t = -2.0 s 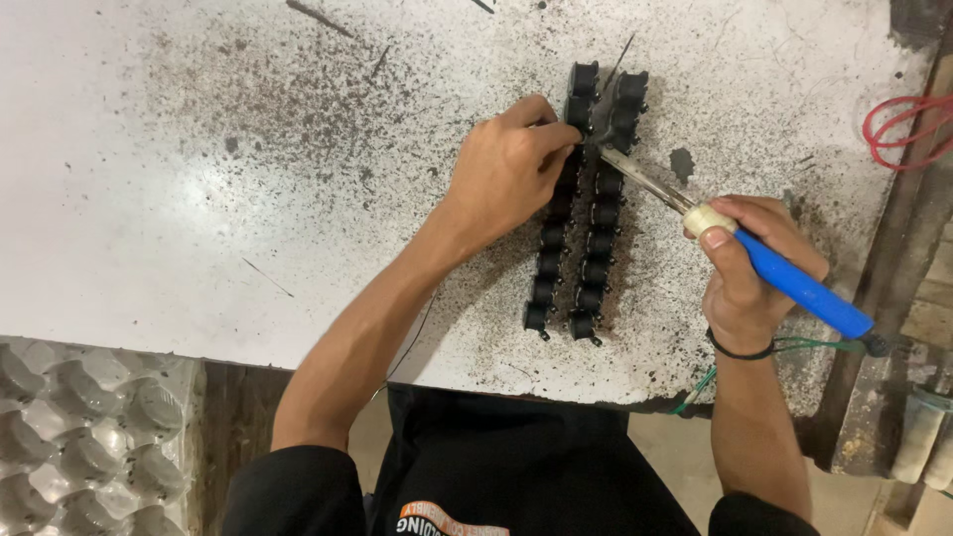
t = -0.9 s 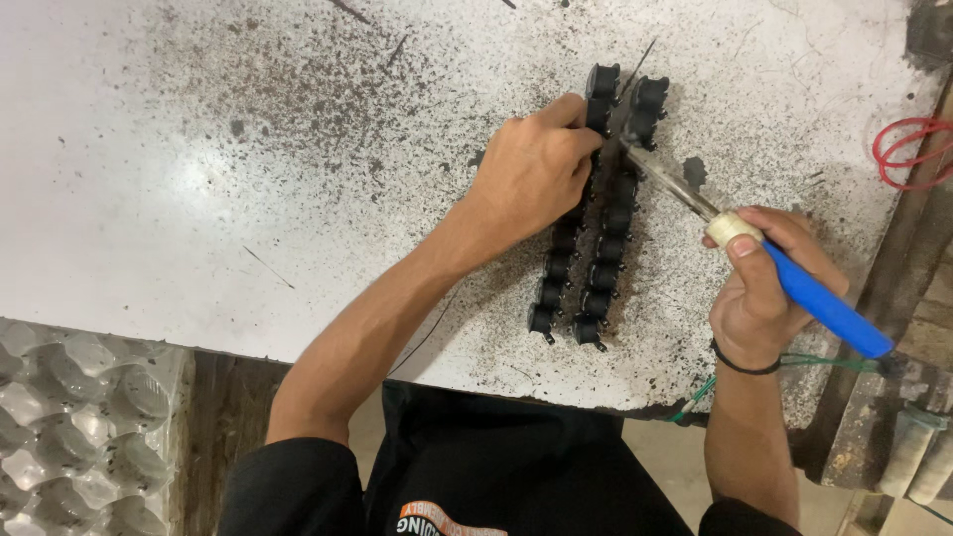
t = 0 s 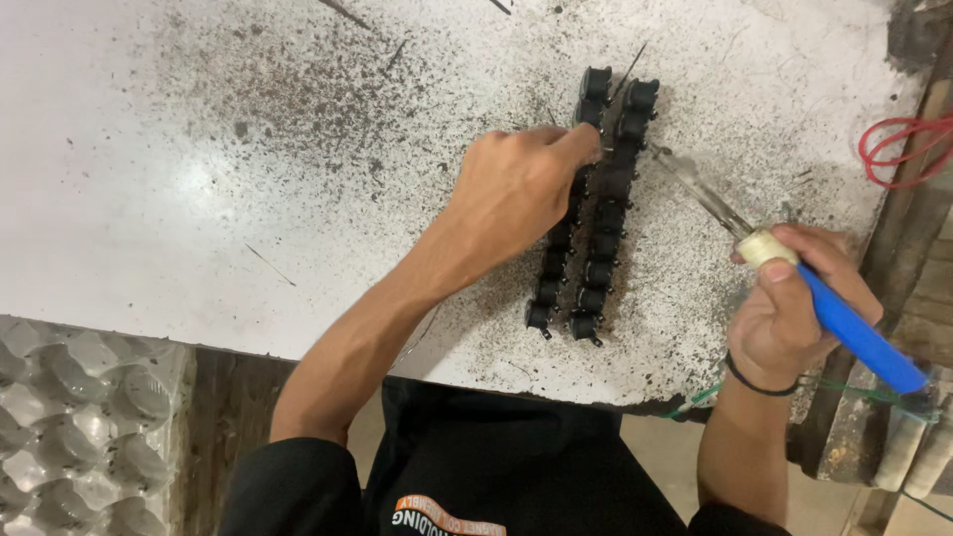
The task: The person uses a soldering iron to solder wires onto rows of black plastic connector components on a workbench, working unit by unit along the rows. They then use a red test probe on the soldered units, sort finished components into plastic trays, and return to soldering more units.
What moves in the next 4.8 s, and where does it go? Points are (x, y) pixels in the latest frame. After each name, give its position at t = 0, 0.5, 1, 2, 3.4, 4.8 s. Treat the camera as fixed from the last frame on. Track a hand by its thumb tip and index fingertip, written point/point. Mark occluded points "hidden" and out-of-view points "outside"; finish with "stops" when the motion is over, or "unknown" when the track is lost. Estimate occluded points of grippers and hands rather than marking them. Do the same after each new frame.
blue-handled soldering iron: (783, 265) (706, 284) (712, 277) (711, 279) (712, 279) (700, 307)
thin solder wire: (429, 325) (428, 335) (430, 333) hidden (443, 331) (433, 354)
left hand: (553, 147)/(580, 149) (547, 179)/(572, 168) (564, 176)/(580, 167) (567, 176)/(576, 170) (560, 181)/(579, 170) (548, 226)/(566, 210)
right hand: (780, 272)/(801, 249) (698, 281)/(711, 261) (706, 276)/(723, 256) (706, 276)/(714, 256) (702, 280)/(718, 261) (700, 310)/(700, 283)

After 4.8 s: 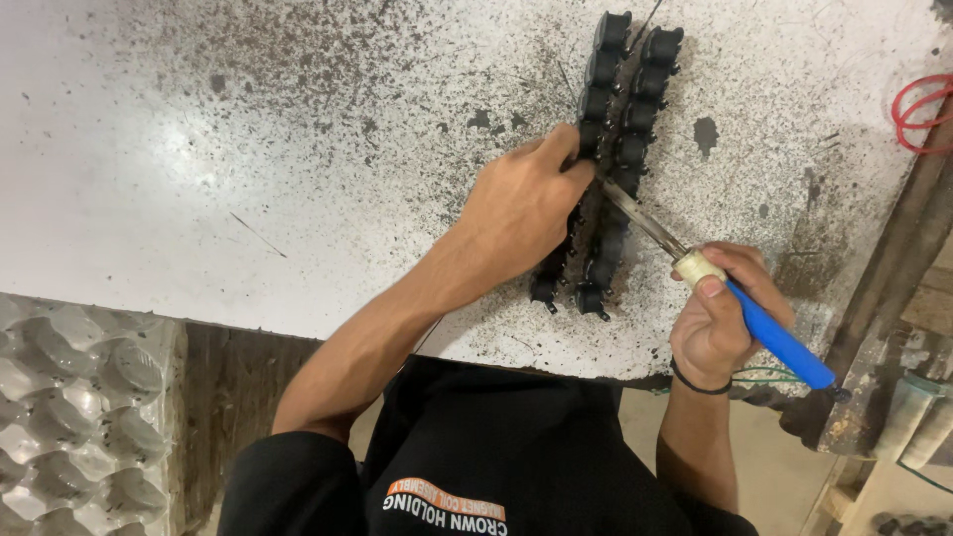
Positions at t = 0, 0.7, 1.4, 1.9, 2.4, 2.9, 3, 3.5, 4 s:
blue-handled soldering iron: (713, 280) (720, 281) (801, 353) (705, 393) (710, 391) (702, 404) (691, 403) stops
thin solder wire: (433, 329) hidden hidden (591, 313) (580, 319) (596, 302) (602, 304) (598, 299) hidden
left hand: (555, 194)/(575, 176) (557, 187)/(575, 173) (587, 293)/(586, 277) (562, 332)/(588, 298) (567, 322)/(585, 292) (552, 307)/(593, 287) (562, 312)/(595, 294) (561, 314)/(594, 296) (570, 319)/(591, 294)
right hand: (714, 283)/(715, 255) (717, 286)/(722, 261) (854, 390)/(808, 324) (701, 390)/(692, 367) (710, 387)/(698, 363) (696, 397)/(686, 373) (686, 400)/(675, 373) (683, 401)/(671, 373) (689, 394)/(675, 372)

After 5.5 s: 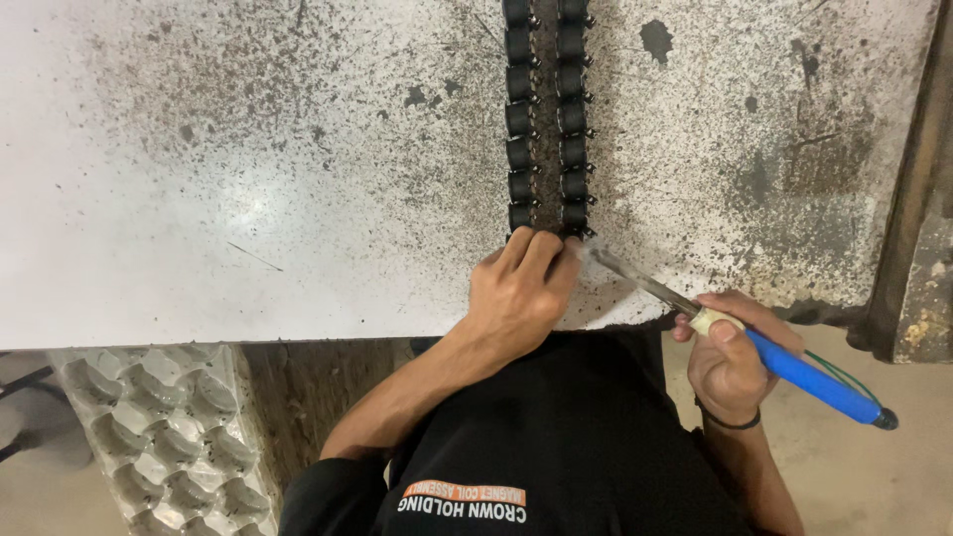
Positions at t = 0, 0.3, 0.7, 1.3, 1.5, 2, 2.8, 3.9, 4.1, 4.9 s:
blue-handled soldering iron: (733, 332) (776, 322) (734, 305) stops
left hand: (562, 262)/(572, 242) (529, 279)/(551, 257) (547, 233)/(578, 205) (559, 236)/(578, 212) (561, 236)/(576, 215) (553, 240)/(574, 214) (564, 233)/(573, 212) (554, 230)/(576, 212) (555, 228)/(576, 212) (560, 226)/(574, 211)
right hand: (729, 330)/(707, 306) (779, 315)/(759, 296) (727, 301)/(711, 275) (722, 300)/(703, 276) (726, 302)/(706, 276) (724, 297)/(704, 277) (723, 298)/(705, 275) (731, 299)/(709, 274) stops

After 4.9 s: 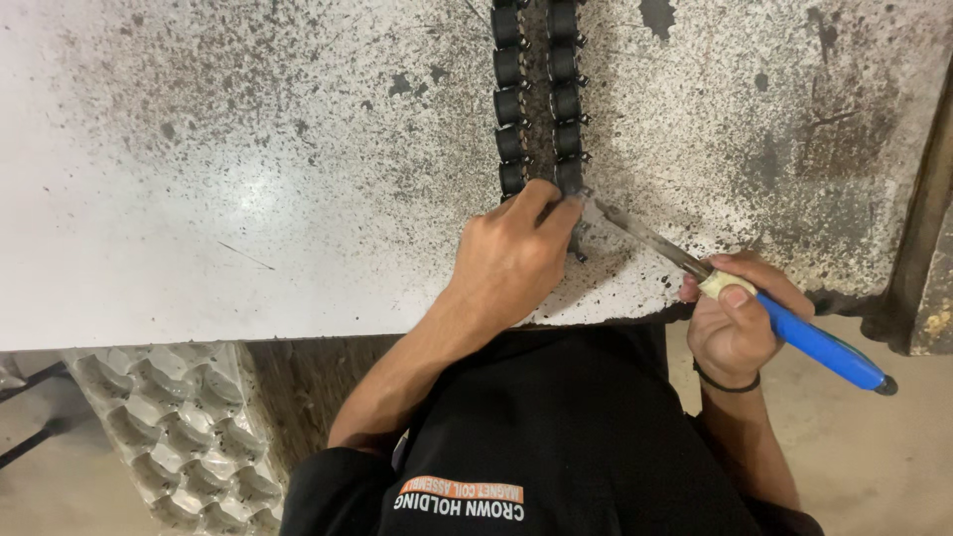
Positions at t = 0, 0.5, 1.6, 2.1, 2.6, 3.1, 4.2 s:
blue-handled soldering iron: (742, 293) (737, 295) (735, 264) (737, 259) (738, 247) (740, 245) (743, 218)
thin solder wire: (583, 205) (582, 207) (582, 174) hidden hidden hidden hidden
left hand: (557, 217)/(571, 202) (558, 230)/(571, 204) (553, 199)/(569, 169) (557, 197)/(573, 173) (570, 192)/(576, 174) (552, 186)/(571, 167) (557, 156)/(576, 136)
right hand: (740, 289)/(718, 266) (732, 296)/(715, 268) (729, 262)/(717, 237) (733, 256)/(716, 232) (734, 244)/(723, 216) (739, 242)/(729, 213) (741, 213)/(732, 184)

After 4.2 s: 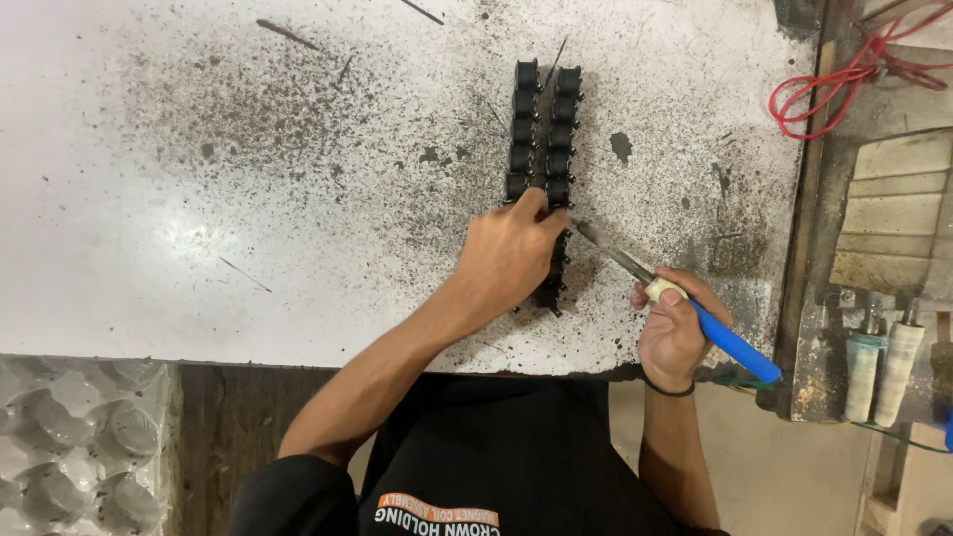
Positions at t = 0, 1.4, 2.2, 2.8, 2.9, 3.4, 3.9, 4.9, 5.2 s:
blue-handled soldering iron: (675, 299) (674, 298) (692, 273) (680, 271) (682, 268) (680, 270) (680, 269) (681, 245) (683, 243)
thin solder wire: hidden hidden hidden (571, 201) (557, 214) (492, 279) (429, 341) (569, 159) hidden
left hand: (542, 232)/(557, 219) (546, 228)/(555, 222) (533, 211)/(573, 196) (541, 203)/(558, 193) (547, 198)/(553, 194) (555, 207)/(554, 200) (540, 193)/(557, 187) (535, 175)/(557, 158) (547, 171)/(562, 161)
right hand: (673, 294)/(666, 273) (674, 292)/(665, 272) (694, 266)/(684, 244) (674, 264)/(664, 242) (676, 262)/(667, 242) (678, 259)/(667, 241) (678, 261)/(667, 241) (679, 237)/(669, 217) (678, 234)/(667, 216)

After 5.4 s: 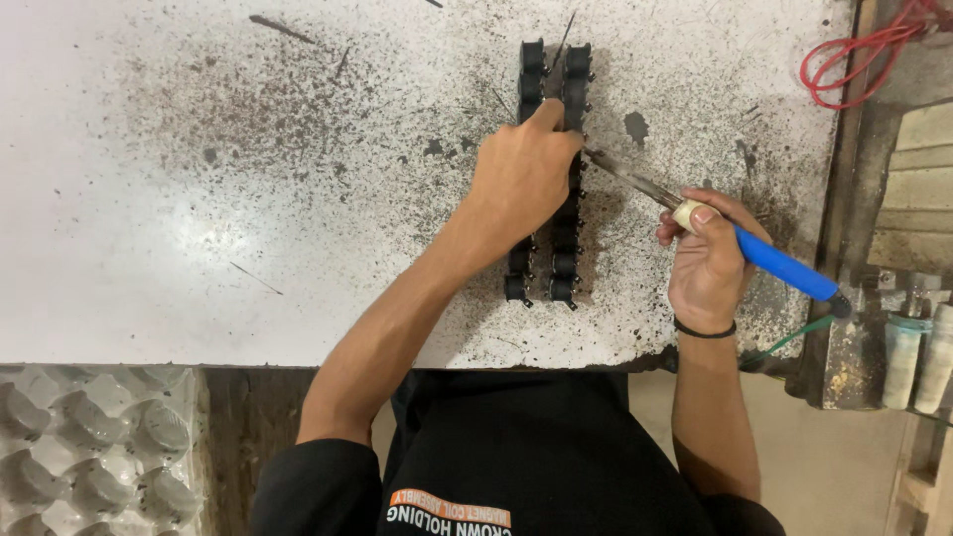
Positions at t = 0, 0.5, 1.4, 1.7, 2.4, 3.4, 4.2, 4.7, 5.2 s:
blue-handled soldering iron: (706, 225) (707, 223) (735, 210) (707, 202) (707, 201) (724, 196) (710, 173) stops
thin solder wire: hidden hidden (434, 338) (426, 323) (427, 330) (430, 323) (435, 300) stops
left hand: (556, 159)/(568, 151) (558, 156)/(569, 149) (579, 152)/(618, 127) (553, 107)/(590, 78) (557, 129)/(566, 123) (567, 112)/(573, 104) (561, 90)/(575, 84) (562, 95)/(570, 87) (558, 87)/(572, 86)
right hand: (709, 213)/(694, 196) (707, 208)/(689, 193) (734, 198)/(726, 181) (702, 191)/(691, 170) (704, 186)/(692, 172) (724, 184)/(710, 166) (703, 159)/(692, 141) (708, 150)/(692, 139) (709, 151)/(694, 137)

